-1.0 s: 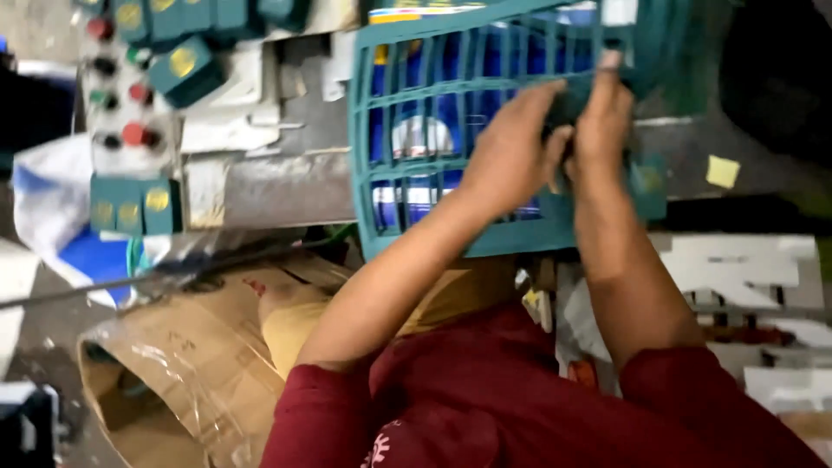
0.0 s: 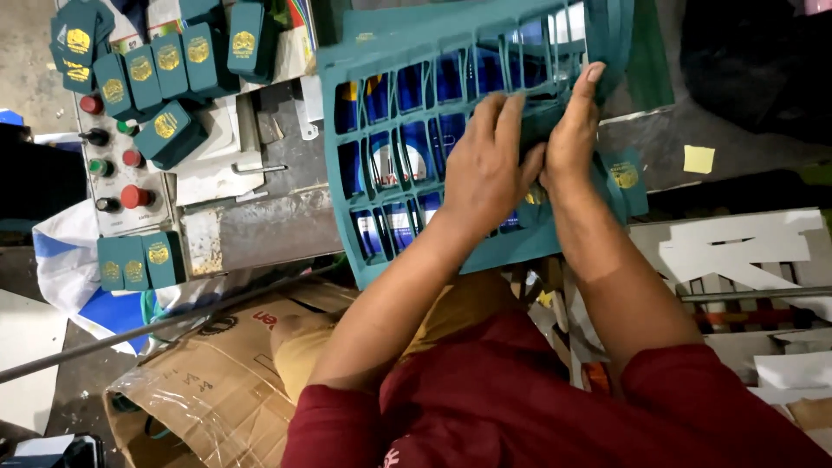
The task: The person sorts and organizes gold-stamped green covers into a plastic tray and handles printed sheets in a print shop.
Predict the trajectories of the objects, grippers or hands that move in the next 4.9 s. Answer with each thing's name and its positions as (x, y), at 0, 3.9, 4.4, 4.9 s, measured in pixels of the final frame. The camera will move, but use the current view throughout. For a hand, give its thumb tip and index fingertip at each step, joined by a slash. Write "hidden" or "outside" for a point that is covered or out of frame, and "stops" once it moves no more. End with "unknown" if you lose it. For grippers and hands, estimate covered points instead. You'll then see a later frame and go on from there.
stack of gold-stamped green tags: (545, 114) (375, 351) (366, 356) (357, 371)
left hand: (542, 149)/(521, 92) (368, 364)/(370, 341) (363, 392)/(356, 365) (351, 374)/(359, 344)

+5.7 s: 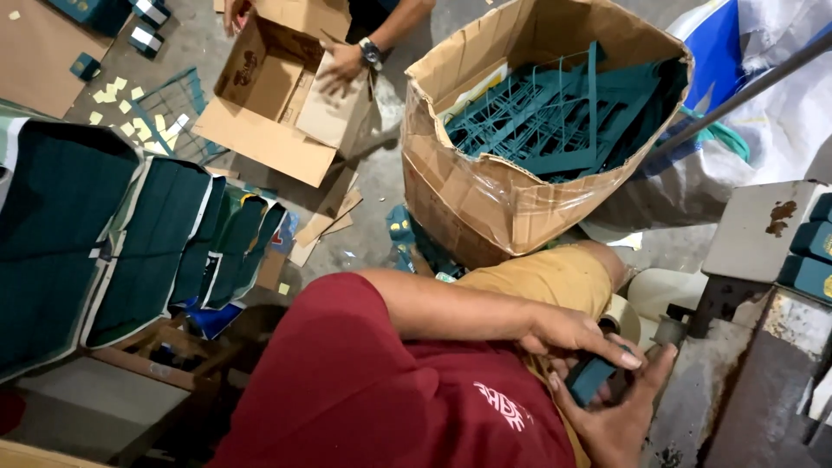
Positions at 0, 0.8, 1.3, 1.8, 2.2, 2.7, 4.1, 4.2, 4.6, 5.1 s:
stack of gold-stamped green tags: (594, 376) (595, 368) (579, 374) (635, 385) (619, 386) (687, 343) (749, 292) (728, 288) (727, 283) (697, 282)
left hand: (629, 365)/(615, 383) (632, 369)/(621, 383) (617, 399)/(597, 403) (610, 374)/(612, 355) (600, 375)/(600, 354) (655, 332)/(678, 315) (715, 272)/(744, 259) (702, 274)/(721, 259) (696, 270)/(708, 261) (686, 232)/(679, 257)
right hand: (559, 379)/(671, 348) (578, 401)/(685, 352) (613, 392)/(623, 371) (656, 407)/(676, 397) (634, 410)/(651, 388) (688, 364)/(712, 353) (771, 320)/(809, 297) (765, 319)/(806, 301) (772, 310)/(771, 295) (713, 321)/(733, 303)

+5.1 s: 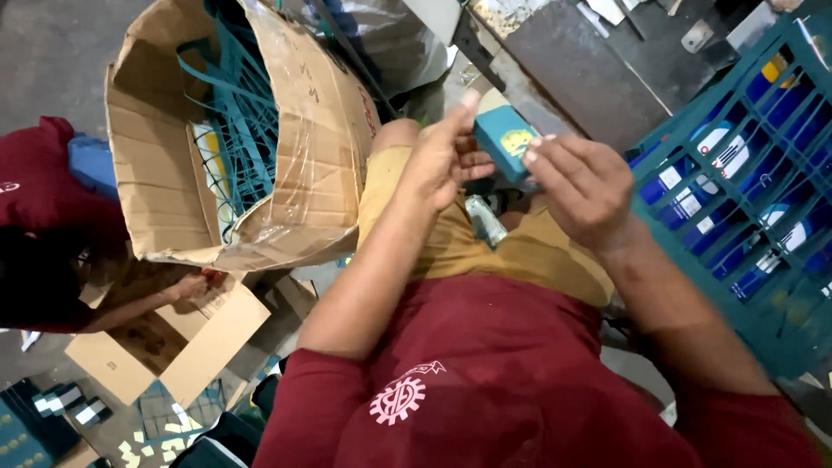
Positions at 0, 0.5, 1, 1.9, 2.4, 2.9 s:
stack of gold-stamped green tags: (508, 142) (507, 131) (531, 149) (574, 177) (586, 158) (528, 16)
left hand: (468, 107)/(487, 125) (474, 112)/(479, 108) (502, 146)/(497, 139) (544, 184)/(535, 178) (551, 161)/(546, 163) (426, 147)/(424, 146)
right hand: (541, 166)/(535, 147) (562, 156)/(559, 131) (547, 169)/(549, 141) (611, 185)/(609, 176) (607, 168)/(599, 167) (561, 13)/outside

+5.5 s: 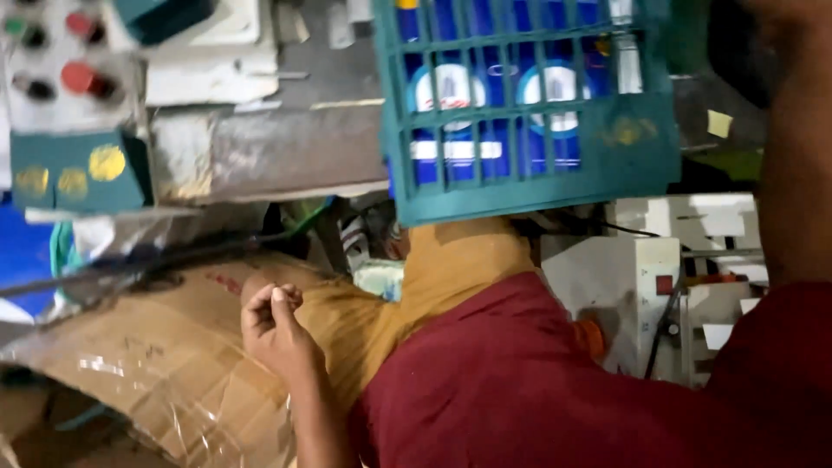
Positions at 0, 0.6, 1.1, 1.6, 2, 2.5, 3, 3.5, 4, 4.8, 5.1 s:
stack of green die-cut sheets: (526, 91) (500, 116) (523, 118) (518, 124) (520, 122) (522, 120) (524, 119) (524, 111) (503, 114) stops
stack of gold-stamped green tags: (598, 140) (598, 140) (598, 140) (598, 140) (598, 140) (598, 140) (598, 140) (600, 164) (586, 169) (574, 171) (578, 170)
left hand: (276, 292)/(275, 290) (595, 221)/(584, 188) (593, 224)/(615, 183) (589, 225)/(607, 186) (595, 227)/(612, 185) (598, 224)/(613, 184) (595, 191)/(576, 155) (597, 142)/(589, 150) (578, 129)/(565, 161) (568, 125)/(583, 144) (582, 133)/(582, 140)
right hand: (776, 18)/(766, 24) (621, 130)/(627, 150) (610, 189)/(619, 161) (618, 189)/(617, 184) (618, 188)/(617, 175) (618, 178)/(606, 168) (632, 167)/(616, 154) (629, 163)/(617, 139) (604, 149)/(599, 143) (610, 144)/(601, 145) (610, 141)/(604, 141)

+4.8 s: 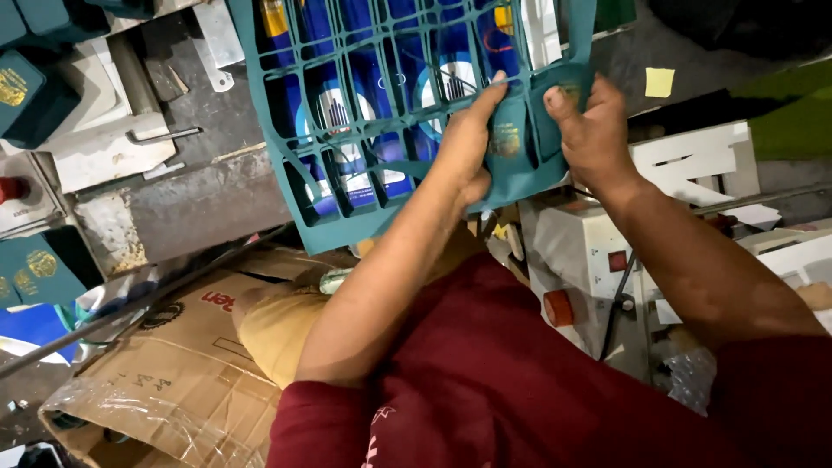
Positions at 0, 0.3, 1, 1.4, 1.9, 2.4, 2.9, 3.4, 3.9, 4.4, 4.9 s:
stack of green die-cut sheets: (410, 85) (410, 85) (398, 97) (398, 96) (401, 99) (403, 94) (403, 94) (406, 92) (407, 91) (400, 93) (361, 52)
stack of gold-stamped green tags: (510, 137) (515, 135) (519, 135) (517, 136) (517, 152) (525, 125) (533, 62) (523, 107) (596, 4) (584, 61) (571, 54)
left hand: (496, 80)/(524, 96) (511, 88)/(524, 89) (508, 92)/(527, 106) (502, 90)/(524, 99) (503, 88)/(526, 101) (495, 91)/(526, 107) (492, 91)/(519, 134) (485, 87)/(519, 120) (497, 90)/(524, 123) (510, 66)/(531, 102) (550, 119)/(538, 120)
right hand: (549, 95)/(545, 92) (549, 89)/(551, 84) (542, 111)/(549, 91) (537, 149)/(568, 49) (518, 204)/(495, 135) (504, 164)/(509, 120) (530, 28)/(524, 36) (496, 117)/(512, 84) outside (625, 8)/(610, 27) (609, 43)/(593, 5)

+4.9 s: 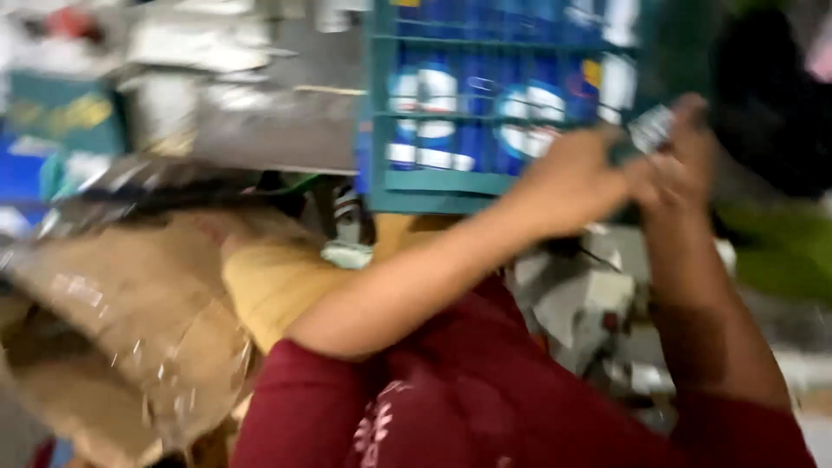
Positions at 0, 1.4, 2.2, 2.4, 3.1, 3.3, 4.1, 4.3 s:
stack of gold-stamped green tags: (650, 133) (197, 101) (221, 83) (226, 91) (222, 93) (219, 98) (179, 150) (164, 148)
left hand: (650, 163)/(617, 167) (203, 130)/(134, 101) (226, 119)/(168, 91) (233, 119)/(177, 89) (224, 132)/(178, 98) (220, 133)/(173, 107) (160, 174)/(164, 166) (142, 178)/(149, 172)
right hand: (669, 140)/(663, 110) (230, 108)/(195, 82) (251, 86)/(218, 37) (256, 93)/(219, 44) (259, 89)/(219, 54) (252, 93)/(217, 58) (183, 119)/(174, 96) (192, 87)/(186, 69)

